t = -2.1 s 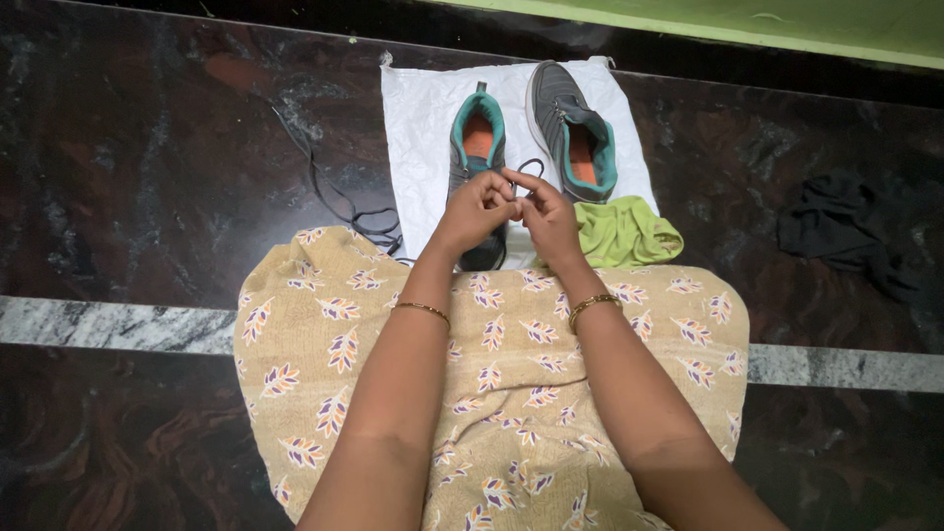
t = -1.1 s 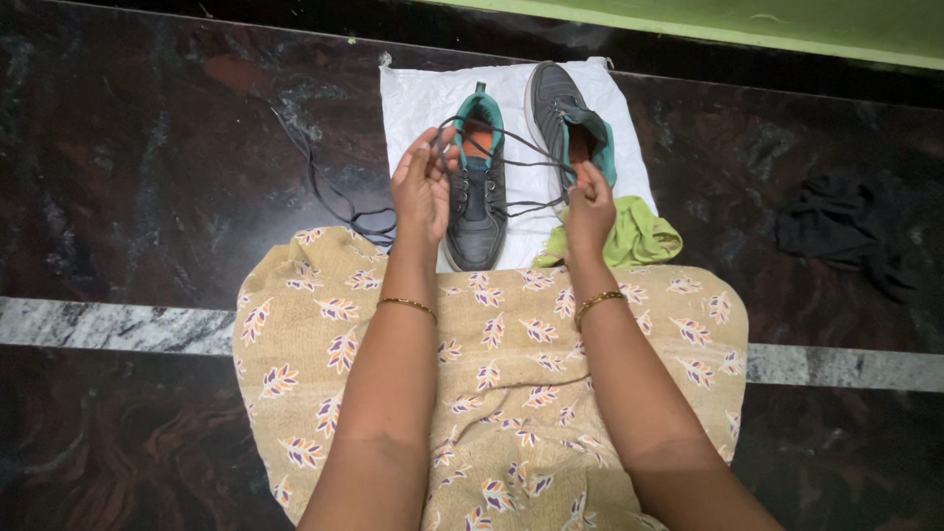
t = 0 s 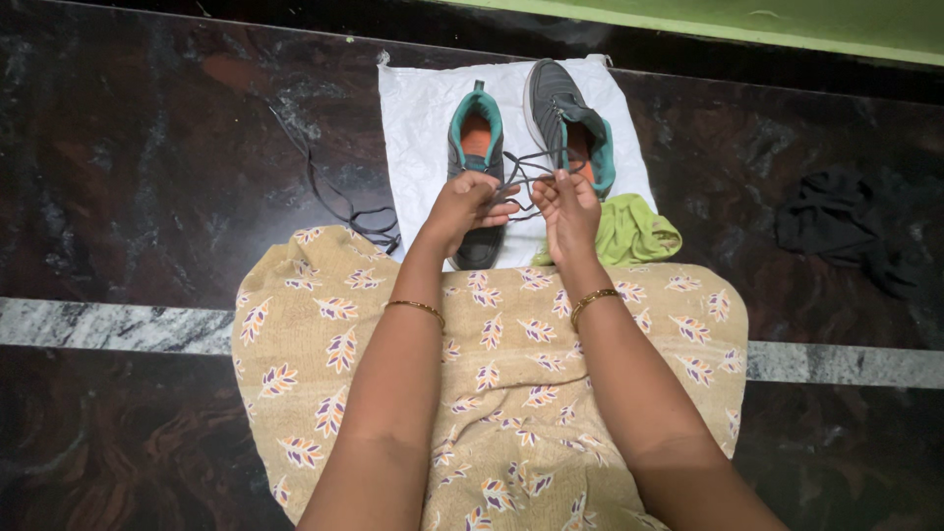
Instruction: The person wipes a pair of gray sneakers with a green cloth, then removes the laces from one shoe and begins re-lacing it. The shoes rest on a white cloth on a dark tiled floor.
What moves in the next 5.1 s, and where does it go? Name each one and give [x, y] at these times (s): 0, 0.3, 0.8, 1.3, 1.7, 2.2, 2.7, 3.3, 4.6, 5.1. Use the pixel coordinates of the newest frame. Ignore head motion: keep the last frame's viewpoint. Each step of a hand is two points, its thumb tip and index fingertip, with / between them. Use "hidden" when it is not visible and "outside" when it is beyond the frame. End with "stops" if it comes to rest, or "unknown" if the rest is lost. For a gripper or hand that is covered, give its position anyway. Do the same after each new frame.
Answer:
dark gray shoelace: [524, 177] [522, 180] [525, 189] [526, 219] [512, 204] [500, 225] [495, 220] [515, 224] [507, 223] [504, 218]
left hand: [490, 185]/[495, 186] [489, 181]/[493, 183] [492, 192]/[496, 188] [470, 248]/[474, 238] [392, 196]/[403, 197] [401, 196]/[405, 199] [469, 219]/[470, 205] [447, 248]/[446, 238] [487, 214]/[491, 227] [474, 207]/[478, 221]
right hand: [562, 173]/[561, 181] [564, 174]/[561, 182] [565, 173]/[548, 178] [571, 174]/[562, 176] [635, 161]/[612, 165] [569, 206]/[577, 213] [492, 228]/[493, 209] [539, 189]/[537, 187] [510, 214]/[516, 181] [513, 215]/[512, 203]

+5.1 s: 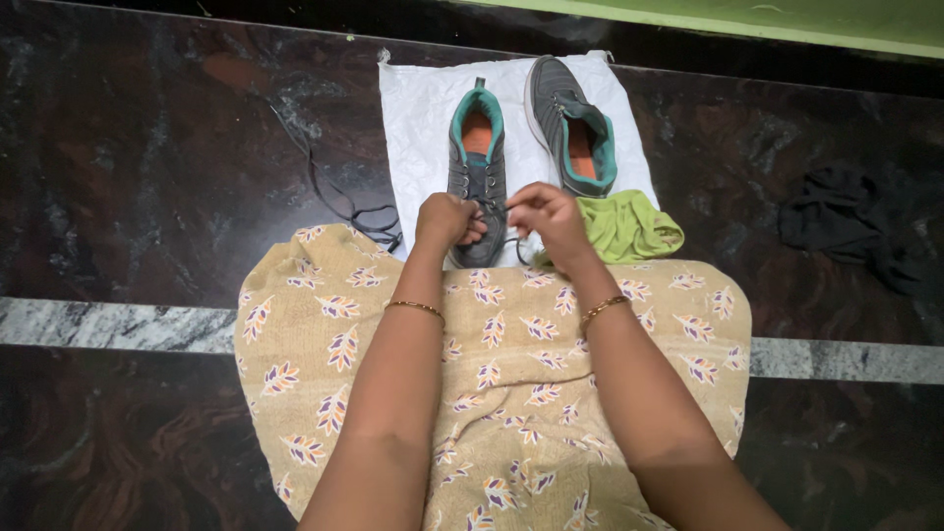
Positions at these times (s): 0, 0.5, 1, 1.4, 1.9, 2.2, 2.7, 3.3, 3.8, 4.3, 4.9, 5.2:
dark gray shoelace: [504, 215] [529, 217] [532, 215] [531, 220] [493, 215] [493, 215] [493, 215] [490, 213] [479, 207] [456, 201] [472, 207] [479, 209]
left hand: [475, 205]/[479, 219] [471, 213]/[471, 229] [466, 219]/[467, 233] [467, 226]/[443, 222] [454, 206]/[451, 198] [448, 200]/[451, 196] [448, 202]/[453, 198] [451, 204]/[451, 204] [427, 183]/[428, 187] [315, 148]/[322, 145] [406, 132]/[393, 119] [467, 192]/[443, 178]
right hand: [514, 212]/[513, 200] [661, 162]/[686, 123] [750, 163]/[741, 145] [680, 152]/[691, 129] [508, 207]/[507, 202] [504, 214]/[505, 207] [506, 215]/[506, 209] [498, 211]/[499, 204] [501, 212]/[500, 194] [512, 209]/[509, 189] [503, 207]/[503, 192] [501, 209]/[499, 196]

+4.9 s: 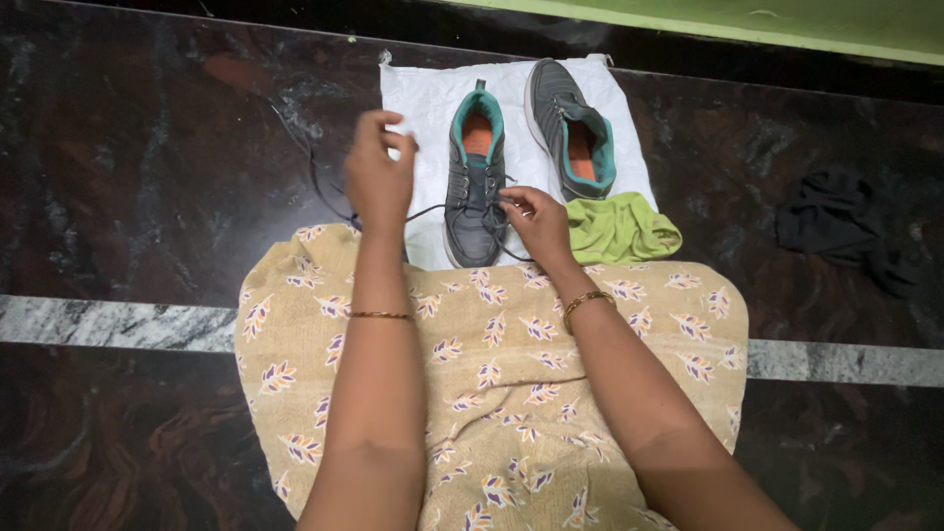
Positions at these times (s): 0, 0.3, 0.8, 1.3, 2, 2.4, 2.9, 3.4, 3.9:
dark gray shoelace: [472, 208] [480, 209] [477, 210] [463, 210] [476, 209] [483, 193] [484, 200] [487, 169] [491, 174]
left hand: [407, 132]/[394, 120] [467, 192]/[443, 179] [450, 203]/[445, 203] [418, 170]/[410, 177] [407, 155]/[409, 148] [484, 197]/[490, 192] [487, 209]/[490, 212] [431, 145]/[435, 144] [457, 158]/[458, 158]
right hand: [503, 207]/[504, 192] [501, 210]/[500, 197] [497, 215]/[497, 196] [490, 235]/[500, 210] [544, 180]/[541, 171] [501, 210]/[498, 201] [496, 235]/[492, 189] [528, 193]/[524, 188] [515, 201]/[536, 170]

